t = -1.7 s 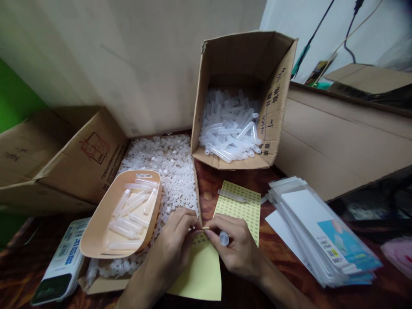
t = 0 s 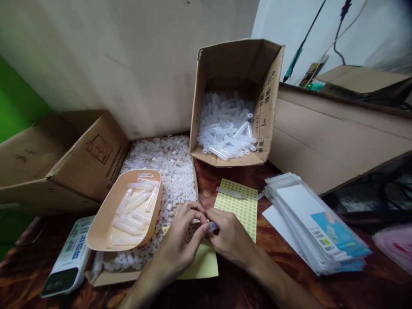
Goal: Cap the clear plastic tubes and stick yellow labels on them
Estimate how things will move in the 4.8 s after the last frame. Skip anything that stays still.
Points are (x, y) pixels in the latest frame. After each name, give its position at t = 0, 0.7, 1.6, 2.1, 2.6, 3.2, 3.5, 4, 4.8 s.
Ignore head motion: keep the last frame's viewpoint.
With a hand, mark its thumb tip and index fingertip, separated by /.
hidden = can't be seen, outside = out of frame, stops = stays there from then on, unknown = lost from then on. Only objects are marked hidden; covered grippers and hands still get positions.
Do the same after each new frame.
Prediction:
folded yellow sticker sheet: (198, 259) (198, 259) (194, 252) (197, 258) (195, 252) (199, 251) stops
clear plastic tube: (213, 227) hidden hidden (227, 197) (90, 196) hidden hidden hidden hidden
clear plastic tube: hidden hidden hidden hidden hidden (230, 148) (210, 188) (216, 204) (208, 207)
left hand: (204, 223)/(206, 228) (185, 210)/(190, 211) (189, 233)/(193, 224) (195, 236)/(193, 234) (190, 222)/(196, 224) (192, 222)/(190, 231) (177, 210)/(190, 201) (190, 205)/(194, 207) (192, 211)/(201, 205)
right hand: (201, 221)/(206, 231) (220, 214)/(229, 231) (234, 201)/(223, 195) (228, 198)/(219, 195) (140, 174)/(141, 159) (217, 151)/(217, 143) (212, 196)/(206, 181) (207, 203)/(206, 201) (208, 210)/(203, 205)

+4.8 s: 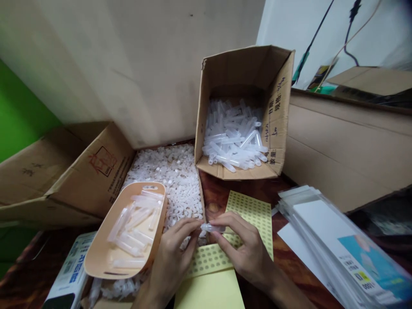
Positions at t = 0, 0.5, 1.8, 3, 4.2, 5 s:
clear plastic tube: (216, 228) (211, 231) (232, 219) (228, 224) (213, 240) (241, 223)
small white plastic cap: (204, 229) (202, 232) (221, 214) (216, 221) hidden hidden
small translucent plastic cap: hidden hidden hidden (205, 219) (205, 240) (232, 233)
left hand: (197, 232)/(207, 225) (197, 232)/(200, 232) (183, 189)/(187, 186) (205, 220)/(209, 221) (204, 234)/(203, 252) (207, 250)/(202, 255)
right hand: (215, 232)/(210, 227) (215, 236)/(213, 232) (236, 222)/(234, 223) (234, 227)/(231, 228) (221, 243)/(216, 240) (234, 218)/(231, 223)

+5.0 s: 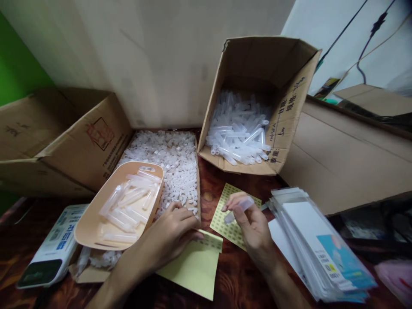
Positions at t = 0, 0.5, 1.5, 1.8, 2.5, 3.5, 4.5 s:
folded yellow sticker sheet: (195, 262) (197, 254) (201, 256) (201, 258) (200, 260) (198, 268) (190, 267)
clear plastic tube: (239, 210) (226, 223) (224, 227) (224, 229) (223, 230) (222, 225) (214, 235)
left hand: (200, 232)/(195, 236) (201, 223)/(202, 225) (200, 223)/(205, 225) (201, 224)/(204, 228) (200, 224)/(203, 228) (201, 225)/(205, 231) (208, 233)/(211, 234)
right hand: (233, 205)/(228, 210) (207, 223)/(208, 228) (209, 224)/(207, 227) (209, 226)/(206, 230) (209, 228)/(205, 233) (206, 223)/(205, 223) (207, 230)/(204, 236)

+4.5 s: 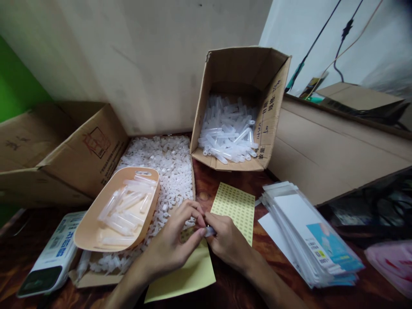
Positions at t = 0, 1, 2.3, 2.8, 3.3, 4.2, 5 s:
clear plastic tube: hidden hidden (204, 203) (208, 215) (213, 222) (216, 205) (210, 204)
small white plastic cap: hidden hidden hidden (196, 211) (202, 219) (206, 200) (201, 200)
small translucent plastic cap: hidden hidden hidden hidden hidden (174, 168) (188, 198)
left hand: (202, 228)/(204, 229) (181, 214)/(191, 211) (185, 212)/(190, 213) (192, 209)/(194, 211) (201, 216)/(203, 218) (173, 171)/(174, 169) (197, 198)/(197, 192)
right hand: (202, 228)/(200, 233) (126, 185)/(128, 161) (207, 205)/(204, 201) (204, 214)/(199, 205) (204, 215)/(207, 218) (215, 208)/(209, 206) (212, 209)/(210, 203)

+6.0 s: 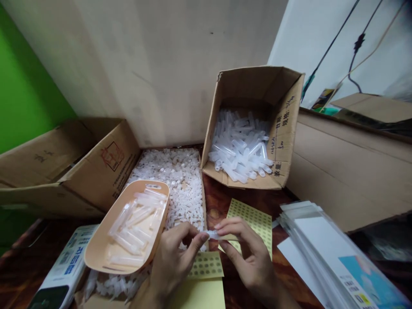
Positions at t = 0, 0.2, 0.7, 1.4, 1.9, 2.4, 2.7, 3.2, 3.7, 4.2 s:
folded yellow sticker sheet: (202, 286) (202, 286) (202, 286) (202, 286) (202, 286) (202, 287) (209, 291) (207, 281) (208, 277) (213, 288)
clear plastic tube: (219, 234) (217, 240) (226, 234) (220, 241) (225, 237) (238, 234) (231, 245) (233, 246) (234, 245) (238, 248)
small translucent plastic cap: (207, 234) (203, 244) (209, 237) (208, 243) (208, 237) hidden hidden hidden hidden hidden
left hand: (204, 232)/(199, 247) (200, 230)/(193, 255) (212, 244)/(208, 238) (205, 234)/(201, 255) (207, 246)/(209, 231) (201, 262)/(198, 254) (212, 258)/(205, 254) (204, 243)/(205, 251) (202, 241)/(206, 252) (202, 241)/(209, 243)
right hand: (224, 241)/(220, 238) (223, 244)/(219, 238) (223, 232)/(224, 228) (222, 239)/(220, 236) (221, 233)/(219, 230) (223, 232)/(219, 232) (210, 245)/(212, 248) (212, 242)/(210, 245) (211, 242)/(210, 244) (213, 244)/(213, 250)

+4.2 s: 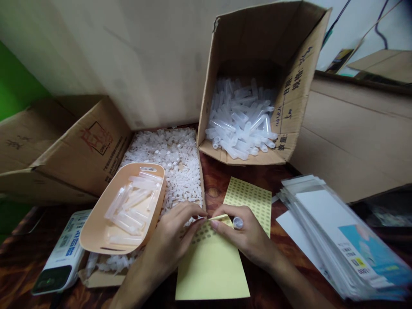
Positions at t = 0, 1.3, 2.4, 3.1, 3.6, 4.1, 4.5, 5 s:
folded yellow sticker sheet: (211, 261) (210, 265) (200, 263) (200, 263) (200, 263) (200, 263) (195, 246) (196, 239)
clear plastic tube: (238, 223) (236, 216) (223, 230) (223, 227) hidden hidden hidden hidden
left hand: (200, 218)/(207, 220) (197, 219)/(200, 227) (211, 224)/(214, 232) (210, 223)/(212, 220) (194, 214)/(199, 213) unknown
right hand: (212, 220)/(211, 226) (210, 213)/(217, 230) (209, 221)/(210, 224) (212, 224)/(211, 226) (232, 206)/(243, 225) (141, 179)/(138, 171) (229, 147)/(227, 149) (225, 197)/(215, 178)

